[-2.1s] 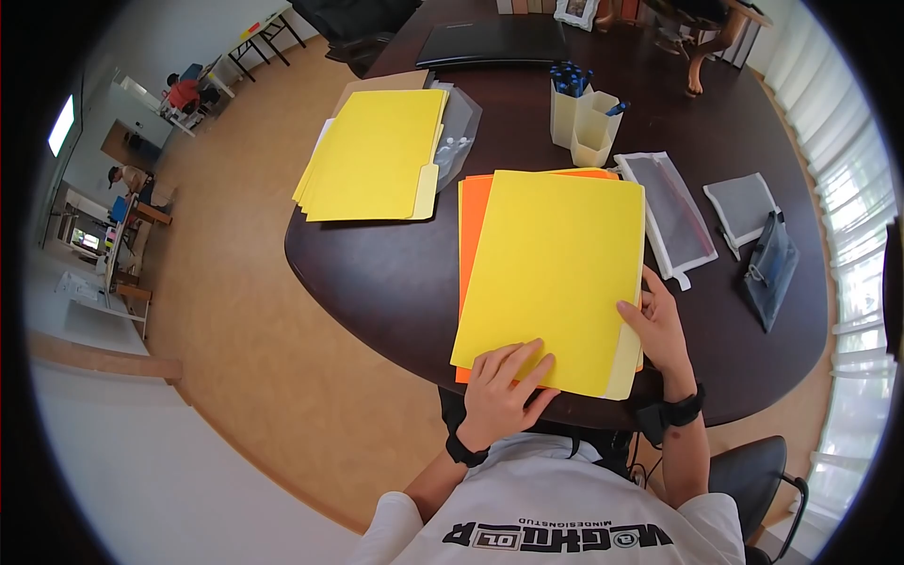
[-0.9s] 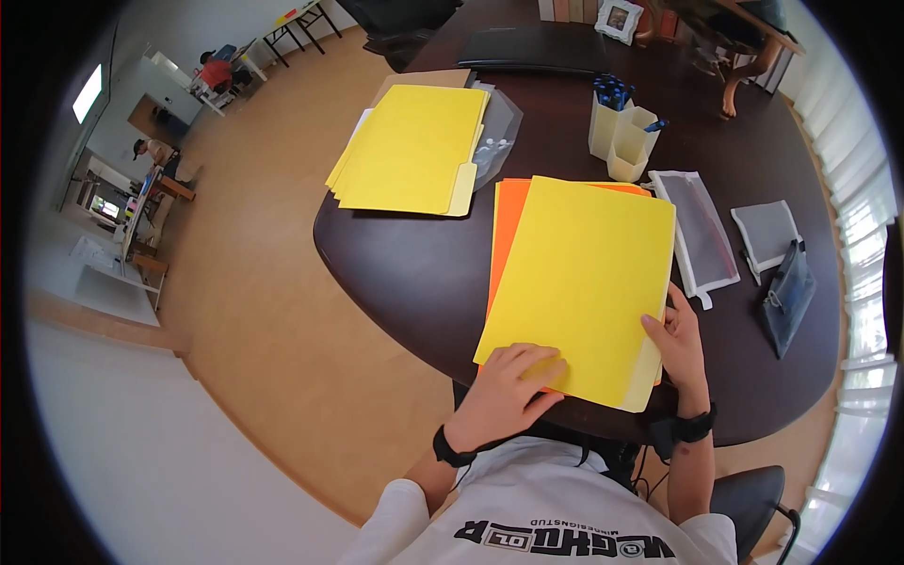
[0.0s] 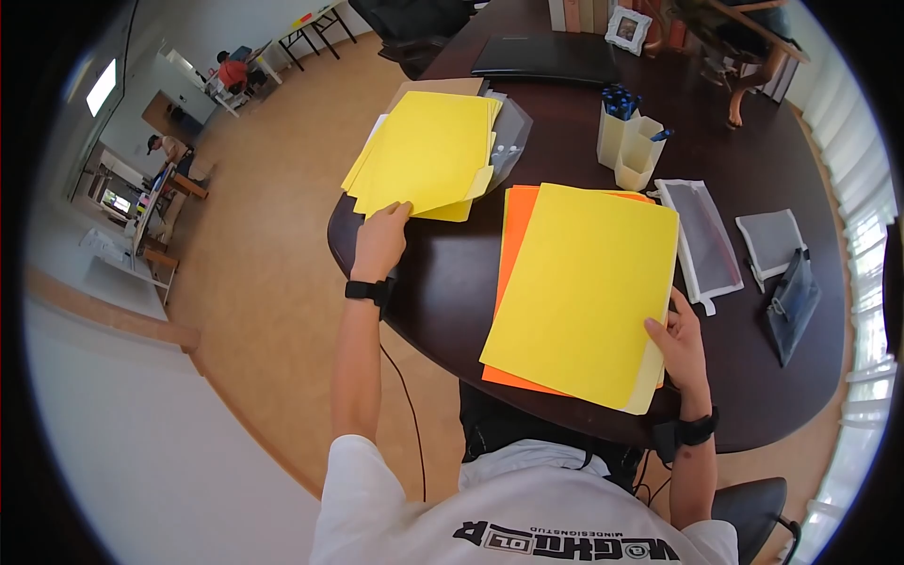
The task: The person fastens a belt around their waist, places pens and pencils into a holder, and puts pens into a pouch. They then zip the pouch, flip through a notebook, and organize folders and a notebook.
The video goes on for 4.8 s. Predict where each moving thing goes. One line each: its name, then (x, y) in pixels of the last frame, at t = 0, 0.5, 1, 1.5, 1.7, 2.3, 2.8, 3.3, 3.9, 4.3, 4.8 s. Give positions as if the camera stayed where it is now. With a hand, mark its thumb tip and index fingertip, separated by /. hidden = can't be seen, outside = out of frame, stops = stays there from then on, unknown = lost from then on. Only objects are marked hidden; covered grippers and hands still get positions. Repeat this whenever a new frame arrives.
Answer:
yellow folder with bottom tab: (586, 294) (599, 373) hidden hidden hidden hidden hidden hidden hidden hidden hidden
yellow folder with bottom tab: (428, 153) (561, 250) (588, 290) (591, 294) (589, 293) (591, 289) (588, 292) (577, 295) (589, 291) (606, 292) (607, 289)
long white mesh zipper pouch: (702, 240) (702, 240) (702, 240) (702, 240) (702, 240) (702, 240) (702, 240) (702, 240) (714, 219) stops
left hand: (399, 222)/(405, 210) (508, 344)/(516, 320) (549, 383)/(545, 355) (562, 391)/(550, 354) (563, 390)/(548, 354) (568, 397)/(554, 351) (573, 399)/(556, 354) (557, 398)/(527, 326) (562, 391)/(543, 320) (574, 393)/(564, 324) (432, 238)/(405, 217)
right hand: (647, 322)/(655, 284) (648, 320)/(656, 284) (657, 314)/(656, 287) (656, 316)/(657, 285) (654, 319)/(658, 285) (650, 325)/(662, 281) (643, 334)/(650, 293) (649, 325)/(661, 320) (702, 274)/(712, 269) (681, 302)/(695, 280) (688, 296)/(693, 280)

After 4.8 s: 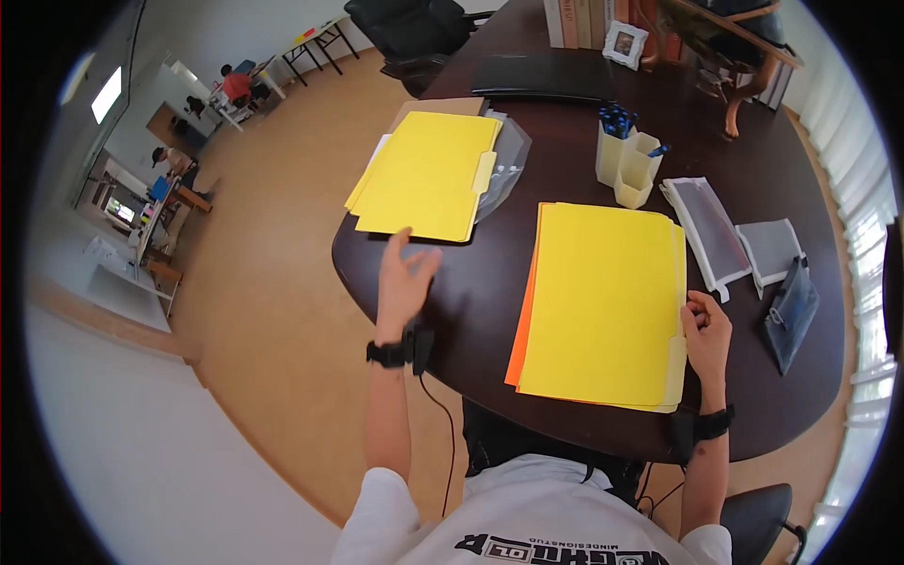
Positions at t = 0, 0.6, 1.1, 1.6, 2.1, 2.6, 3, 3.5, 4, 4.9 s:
yellow folders with middle tabs: (429, 174) (424, 174) (425, 171) (494, 280) (586, 317) (599, 315) (591, 307) (601, 308) stops
left hand: (435, 258)/(408, 237) (372, 208)/(368, 207) (372, 219)/(372, 212) (428, 364)/(427, 342) (531, 409)/(526, 375) (543, 403)/(525, 349) (552, 403)/(528, 338) (570, 412)/(555, 356) (574, 408)/(559, 355) (562, 407)/(557, 359)
right hand: (687, 310)/(691, 294) (689, 306)/(689, 297) (694, 303)/(695, 293) (660, 317)/(646, 303) (678, 338)/(679, 295) (671, 337)/(682, 288) (675, 326)/(693, 288) (668, 341)/(680, 313) (670, 338)/(684, 317) (668, 344)/(684, 307)

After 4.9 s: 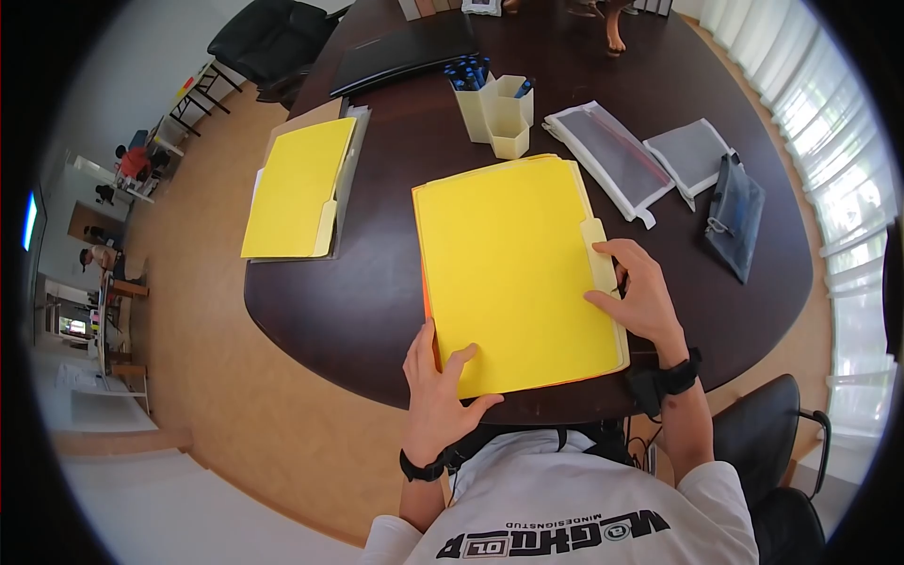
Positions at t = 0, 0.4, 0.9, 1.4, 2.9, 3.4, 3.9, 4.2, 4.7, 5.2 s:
yellow folder with bottom tab: (298, 189) (298, 189) (298, 189) (304, 201) (516, 277) stops
white, grey and blue notebook: hidden hidden hidden hidden (273, 203) (273, 203) (277, 203) (277, 205) (264, 210) (503, 224)
left hand: (497, 395)/(472, 349) (493, 398)/(468, 350) (273, 230)/(255, 230) (263, 252)/(247, 263) (458, 374)/(431, 351) (262, 231)/(243, 238) (277, 241)/(262, 241) (281, 239)/(264, 232) (255, 244)/(257, 239) (465, 290)/(450, 269)
right hand: (593, 296)/(600, 250) (596, 283)/(603, 253) (602, 259)/(605, 247) (603, 254)/(607, 248) (593, 274)/(602, 244) (595, 267)/(601, 243) (597, 264)/(602, 243) (596, 265)/(603, 244) (612, 239)/(619, 229) (551, 231)/(533, 216)

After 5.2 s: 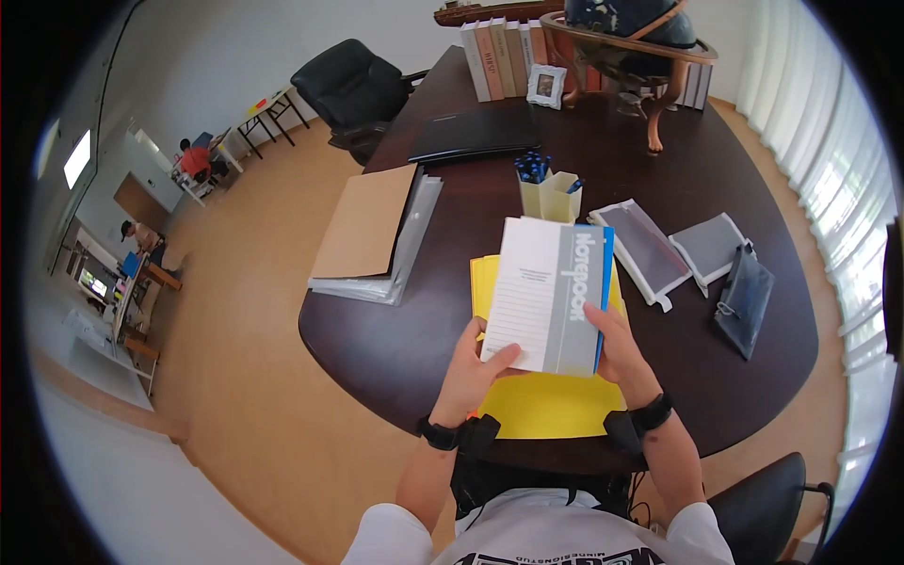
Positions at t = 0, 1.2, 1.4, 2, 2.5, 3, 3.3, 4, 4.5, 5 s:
white, grey and blue notebook: (548, 297) (576, 298) (577, 297) (551, 292) (546, 278) (544, 286) (550, 281) (550, 284) (551, 314) (550, 320)
left hand: (512, 344)/(501, 327) (562, 358)/(547, 284) (545, 355)/(543, 279) (513, 361)/(532, 286) (490, 343)/(524, 282) (485, 333)/(525, 282) (482, 313)/(520, 288) (462, 293)/(495, 290) (460, 289)/(489, 285) (460, 285)/(489, 282)
right hand: (584, 306)/(571, 294) (597, 318)/(572, 315) (605, 319)/(578, 317) (601, 320)/(582, 314) (624, 304)/(601, 299) (611, 318)/(592, 307) (617, 321)/(600, 309) (616, 318)/(607, 302) (625, 319)/(617, 299) (642, 312)/(632, 293)

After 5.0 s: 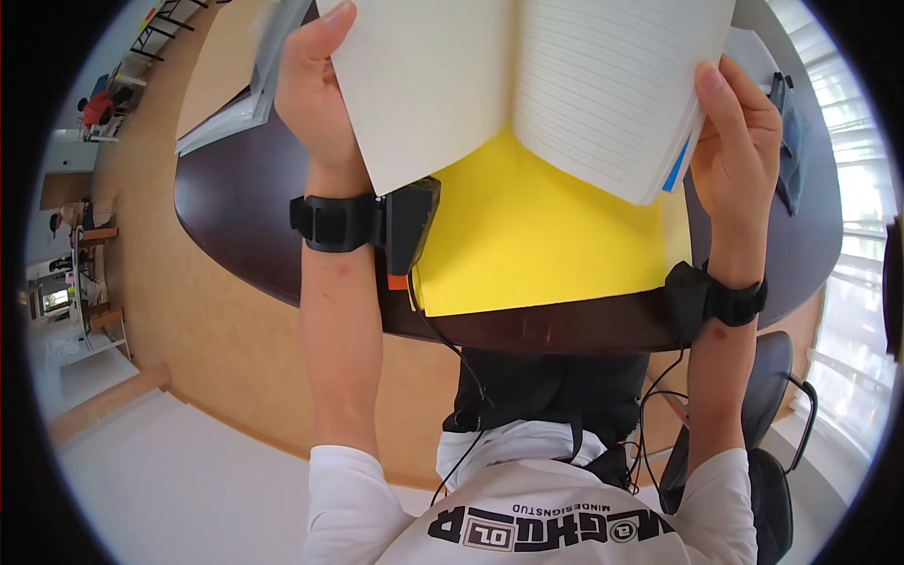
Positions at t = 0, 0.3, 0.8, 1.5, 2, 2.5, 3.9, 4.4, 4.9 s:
white, grey and blue notebook: (520, 78) (529, 92) (539, 82) outside outside outside outside stops
left hand: (306, 20)/outside (295, 25)/outside (305, 29)/(376, 1) (407, 9)/outside (394, 46)/(389, 33) (391, 17)/(390, 33) outside (276, 1)/outside (275, 1)/outside
right hand: (714, 81)/(683, 47) (707, 73)/(669, 34) (694, 80)/(661, 50) (716, 84)/(688, 59) (726, 95)/(700, 70) (708, 92)/(663, 61) (704, 83)/(653, 57) stops

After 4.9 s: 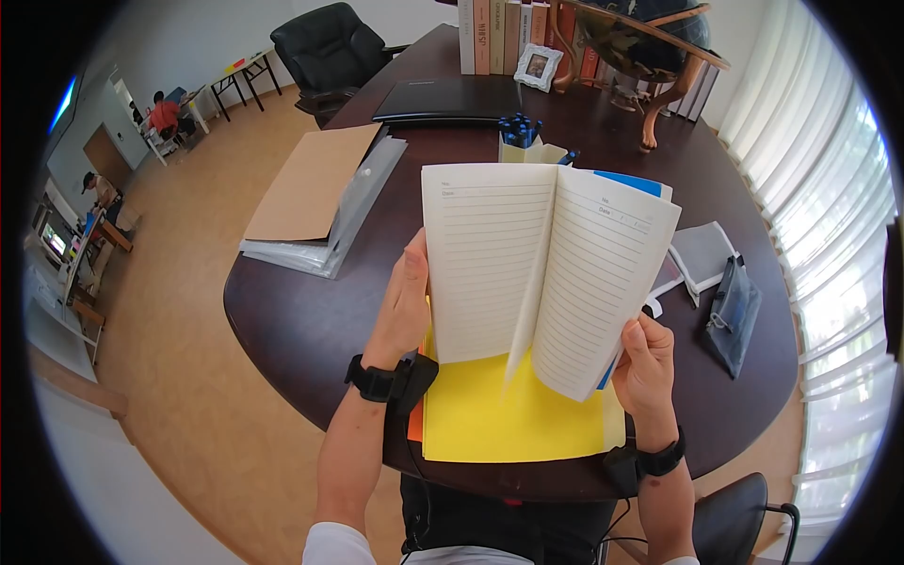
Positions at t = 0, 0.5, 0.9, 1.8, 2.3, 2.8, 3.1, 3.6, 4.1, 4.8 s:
right hand: (633, 322)/(604, 308) (633, 324)/(604, 308) (633, 321)/(602, 309) (632, 321)/(602, 306) (632, 322)/(601, 309) (627, 327)/(597, 313) (621, 336)/(595, 316) stops

